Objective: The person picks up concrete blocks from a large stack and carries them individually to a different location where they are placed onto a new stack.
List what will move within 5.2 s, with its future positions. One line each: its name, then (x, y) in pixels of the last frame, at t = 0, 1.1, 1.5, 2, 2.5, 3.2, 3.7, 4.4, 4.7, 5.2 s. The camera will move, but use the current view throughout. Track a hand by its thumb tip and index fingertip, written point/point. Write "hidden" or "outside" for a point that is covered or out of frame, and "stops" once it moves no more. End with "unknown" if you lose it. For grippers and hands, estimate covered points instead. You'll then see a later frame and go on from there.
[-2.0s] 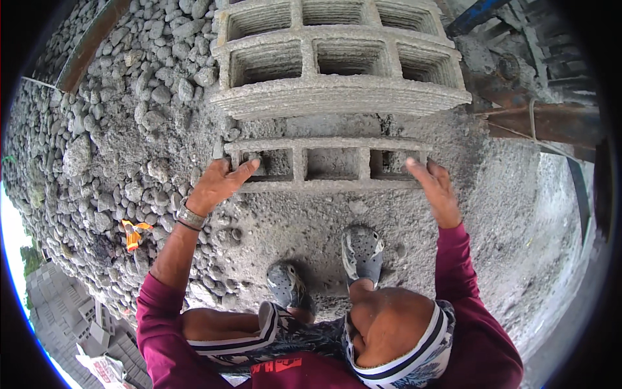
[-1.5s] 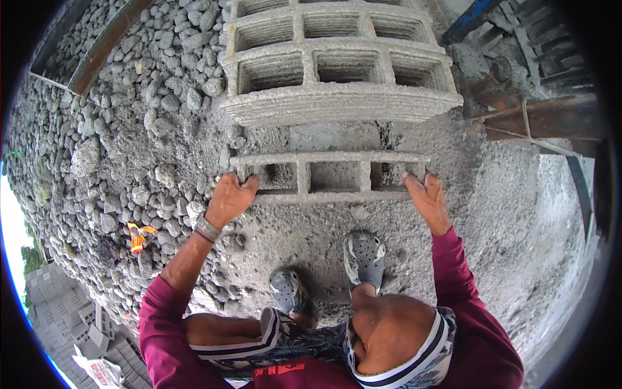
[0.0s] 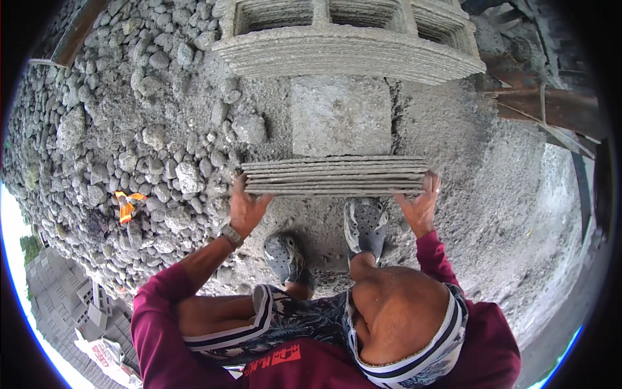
single thin gray three-hole plate: hidden (342, 94) (341, 95) (345, 129) (344, 137) (331, 127) (316, 122) (343, 97) stops
left hand: (267, 195)/(250, 179) (250, 86)/(243, 85) (247, 86)/(244, 86) (250, 110)/(250, 106) (254, 123)/(254, 116) (243, 122)/(240, 117) (212, 130)/(214, 121) (260, 92)/(246, 85) stops
right hand: (400, 187)/(418, 173) (433, 94)/(437, 94) (428, 92)/(431, 93) (433, 122)/(435, 125) (431, 129)/(433, 133) (417, 124)/(422, 126) (419, 120)/(425, 121) (423, 106)/(433, 102) (422, 103)/(427, 102) (420, 100)/(426, 102)

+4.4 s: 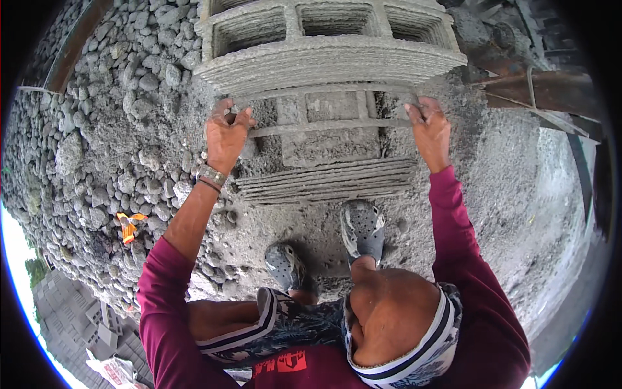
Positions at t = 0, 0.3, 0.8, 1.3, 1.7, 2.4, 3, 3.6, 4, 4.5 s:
short bundle of gray three-hole block plates: (326, 181) (326, 181) (326, 181) (326, 181) (332, 181) (327, 157) (337, 122) (328, 120) (330, 116) (331, 111)
left hand: (249, 109)/(235, 102) (251, 106)/(237, 100) (249, 109)/(235, 103) (246, 212)/(236, 190) (269, 205)/(265, 193) (238, 163)/(238, 156) (236, 149)/(219, 119) (271, 153)/(273, 128) (262, 142)/(270, 126) (276, 150)/(276, 122)
right hand: (410, 108)/(420, 102) (409, 104)/(415, 103) (407, 102)/(414, 102) (403, 197)/(412, 172) (398, 191)/(416, 168) (420, 145)/(419, 136) (415, 155)/(433, 118) (405, 140)/(393, 116) (408, 134)/(395, 118) (397, 139)/(392, 116)

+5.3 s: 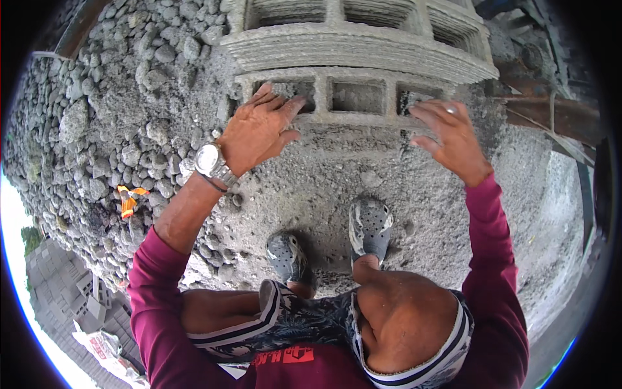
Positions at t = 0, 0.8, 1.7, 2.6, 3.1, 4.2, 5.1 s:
left hand: (296, 129)/(296, 103) (263, 101)/(244, 105) (264, 99)/(245, 104) (271, 100)/(254, 109) (189, 231)/(187, 233) outside outside
right hand: (419, 132)/(424, 107) (435, 108)/(453, 120) (427, 144)/(424, 113) (426, 130)/(423, 115) (479, 198)/(479, 172) outside (152, 386)/(154, 384)

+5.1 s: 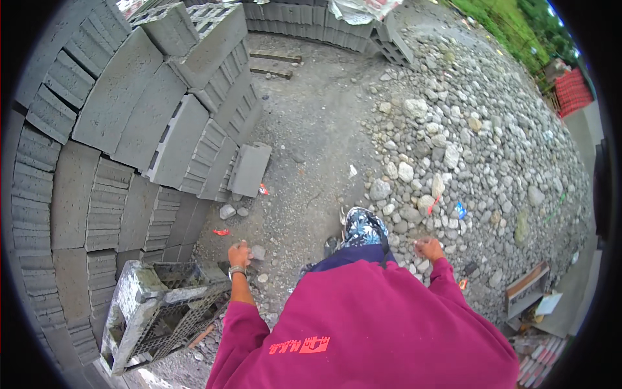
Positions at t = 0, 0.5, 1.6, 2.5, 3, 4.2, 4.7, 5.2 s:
thick bundle of gray three-hole block plates: hidden (152, 13) (152, 13) (152, 13) (152, 13) (153, 16) (167, 10) outside
left hand: (248, 241)/(248, 246) (266, 196)/(270, 202) outside/(256, 0) (204, 5)/(202, 12) (198, 8)/(200, 12) outside/(178, 9) outside/(197, 2) outside
right hand: (418, 242)/(418, 247) (375, 120)/(379, 125) (286, 0)/(288, 4) outside (159, 6)/(160, 11) (124, 41)/(135, 43) (120, 39)/(128, 46) (188, 9)/(197, 17)

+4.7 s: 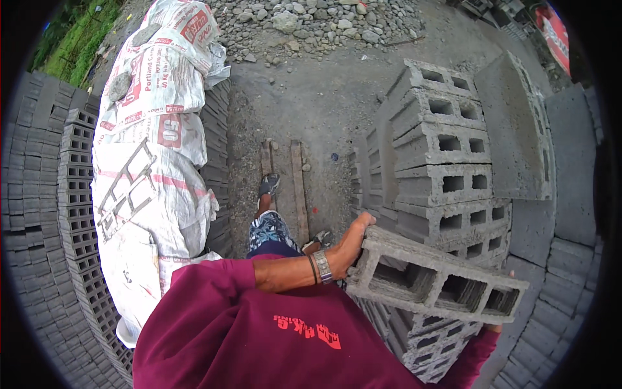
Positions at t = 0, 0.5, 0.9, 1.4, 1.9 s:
thick bundle of gray three-hole block plates: (437, 277) (308, 167) (263, 64) (325, 7) (412, 0)
left hand: (377, 217)/(383, 234) (247, 103)/(259, 120) (190, 71)/(204, 78) outside/(256, 4) outside
right hand: (516, 277)/(500, 268) (430, 208)/(411, 200) (351, 50)/(339, 62) (377, 12)/(368, 19) (447, 32)/(438, 33)

